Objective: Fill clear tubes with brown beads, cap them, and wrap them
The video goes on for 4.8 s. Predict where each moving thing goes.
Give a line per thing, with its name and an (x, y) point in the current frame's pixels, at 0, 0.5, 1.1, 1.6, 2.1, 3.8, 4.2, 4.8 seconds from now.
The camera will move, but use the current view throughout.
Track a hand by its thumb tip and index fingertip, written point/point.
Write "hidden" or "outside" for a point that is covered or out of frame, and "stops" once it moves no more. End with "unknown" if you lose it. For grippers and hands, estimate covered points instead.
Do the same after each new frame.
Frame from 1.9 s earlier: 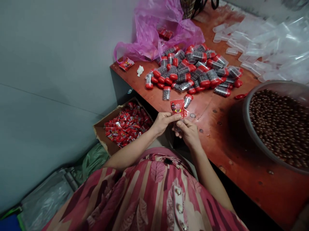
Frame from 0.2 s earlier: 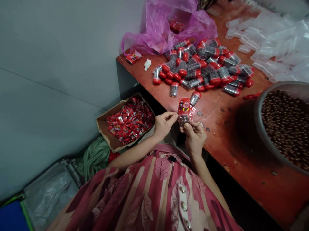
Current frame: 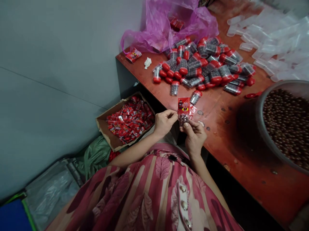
red-capped tube of beads: (183, 119) (181, 118) (156, 114) hidden hidden hidden hidden hidden
red printed wrapper sleeve: (183, 108) (179, 107) (153, 110) hidden hidden hidden hidden hidden
red-capped tube of beads: (196, 98) (196, 98) (196, 98) (196, 98) (196, 98) (188, 120) (189, 119) (167, 112)
red printed wrapper sleeve: hidden hidden hidden (189, 110) (191, 111) (185, 106) (189, 108) (162, 108)
left hand: (177, 115)/(179, 117) (179, 111)/(178, 115) (156, 114)/(163, 116) (189, 111)/(191, 108) (192, 113)/(192, 108) (192, 112)/(189, 116) (193, 117)/(190, 120) (163, 114)/(169, 115)
right hand: (186, 123)/(188, 122) (183, 124)/(186, 122) (182, 120)/(185, 118) (200, 118)/(199, 118) (196, 110)/(198, 105) (188, 125)/(192, 121) (188, 123)/(192, 121) (182, 123)/(185, 120)

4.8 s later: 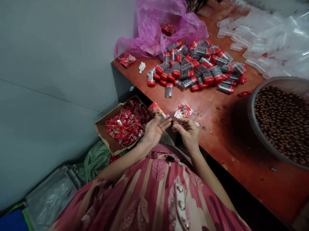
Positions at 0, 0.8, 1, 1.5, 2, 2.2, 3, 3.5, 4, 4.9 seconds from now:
red-capped tube of beads: (169, 90) (169, 90) (169, 90) (168, 91) (175, 109) (176, 118) (181, 120) (180, 118) (184, 118) (183, 118)
red printed wrapper sleeve: hidden (186, 111) (189, 111) (168, 111) (161, 106) (168, 104) (179, 105) (177, 104) (183, 106) (183, 106)
left hand: (157, 116)/(164, 117) (186, 112)/(189, 108) (187, 113)/(188, 106) (169, 111)/(168, 116) (161, 104)/(161, 107) (167, 103)/(167, 106) (183, 111)/(182, 115) (183, 111)/(183, 115) (181, 113)/(182, 118) (178, 117)/(178, 114)
right hand: (177, 124)/(180, 121) (194, 113)/(197, 109) (191, 109)/(196, 103) (168, 91)/(174, 93) (176, 112)/(179, 111) (176, 123)/(180, 122) (183, 123)/(185, 123) (181, 121)/(184, 121) (184, 122)/(185, 121) (186, 121)/(187, 122)

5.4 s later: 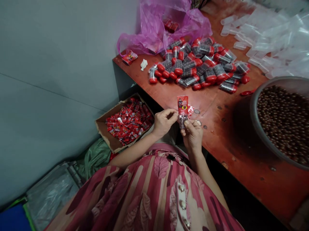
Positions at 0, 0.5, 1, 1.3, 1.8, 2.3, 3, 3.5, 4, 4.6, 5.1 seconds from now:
red-capped tube of beads: (183, 118) (179, 118) (180, 119) (181, 119) (183, 118) (179, 119) (181, 119) (182, 118) (180, 117) stops
red printed wrapper sleeve: (183, 107) (177, 107) (180, 108) (180, 107) (180, 107) (176, 109) (176, 109) (178, 107) (178, 107) (175, 107) (176, 107)
left hand: (177, 114)/(178, 116) (180, 112)/(179, 115) (180, 113)/(182, 118) (179, 111)/(181, 116) (183, 117)/(181, 117) (177, 116)/(179, 116) (176, 116)/(177, 119) (178, 118)/(181, 117) (176, 115)/(177, 115) (173, 115)/(172, 119) (180, 126)/(180, 128)
right hand: (186, 121)/(186, 122) (181, 123)/(184, 121) (184, 122)/(185, 123) (185, 121)/(179, 122) (183, 122)/(179, 123) (179, 125)/(179, 119) (180, 126)/(180, 120) (181, 123)/(180, 117) (177, 124)/(181, 117) (176, 123)/(179, 117) (178, 121)/(178, 117)

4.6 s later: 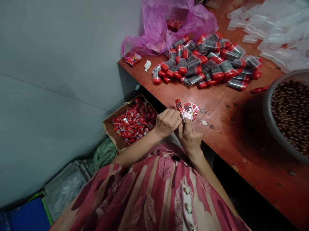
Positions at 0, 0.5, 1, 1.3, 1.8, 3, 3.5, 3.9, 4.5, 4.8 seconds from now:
red printed wrapper sleeve: hidden hidden hidden hidden hidden (180, 105) (173, 102) (175, 101) (177, 104) (176, 104)
red-capped tube of beads: hidden hidden hidden hidden hidden hidden hidden (210, 66) (216, 99) (202, 112)
red-capped tube of beads: hidden hidden hidden hidden hidden hidden hidden (219, 58) (226, 88) (226, 88)
left hand: (178, 115)/(176, 119) (184, 126)/(185, 128) (182, 109)/(179, 117) (188, 116)/(185, 123) (162, 114)/(168, 110) (185, 105)/(181, 112) (174, 99)/(175, 105) (175, 100)/(176, 106) (177, 104)/(177, 107) (175, 103)/(175, 107)
right hand: (181, 123)/(184, 117) (183, 121)/(183, 117) (182, 121)/(186, 120) (187, 118)/(192, 119) (197, 117)/(200, 119) (191, 105)/(198, 102) (216, 75)/(208, 69) (218, 69)/(218, 60) (213, 105)/(219, 102) (201, 119)/(199, 121)

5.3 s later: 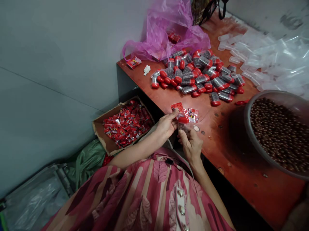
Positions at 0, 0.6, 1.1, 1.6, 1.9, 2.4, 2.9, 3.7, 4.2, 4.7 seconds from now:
red printed wrapper sleeve: (178, 110) (183, 111) (187, 110) (187, 111) (187, 112) (187, 113) (185, 115) (177, 113) (180, 115) (180, 116)
left hand: (179, 108)/(178, 114) (188, 116)/(185, 119) (191, 118)/(189, 122) (191, 119)/(189, 125) (192, 122)/(188, 124) (189, 121)/(186, 127) (188, 123)/(185, 129) (184, 120)/(181, 126) (183, 120)/(181, 124) unknown
right hand: (181, 132)/(182, 129) (182, 130)/(182, 128) (184, 128)/(182, 129) (185, 128)/(182, 129) (184, 128)/(183, 130) (184, 129)/(183, 130) (183, 130)/(184, 132) (180, 130)/(180, 132) (189, 124)/(186, 123) (186, 124)/(185, 127)

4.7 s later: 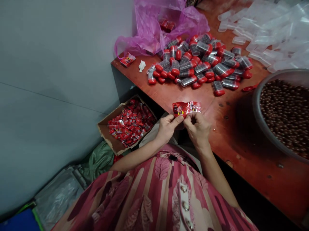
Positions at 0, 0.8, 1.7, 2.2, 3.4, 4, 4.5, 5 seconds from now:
red-capped tube of beads: (218, 89) (218, 89) (218, 89) (218, 89) (218, 89) (218, 89) (210, 95) (205, 99)
red printed wrapper sleeve: hidden hidden hidden hidden (185, 110) (187, 107) (174, 106) (169, 103)
right hand: (187, 118)/(186, 122) (178, 126)/(178, 126) (180, 126)/(181, 131) (179, 124)/(181, 129) (198, 114)/(196, 117) (195, 102)/(194, 101) (216, 95)/(213, 91) (208, 102)/(204, 107)

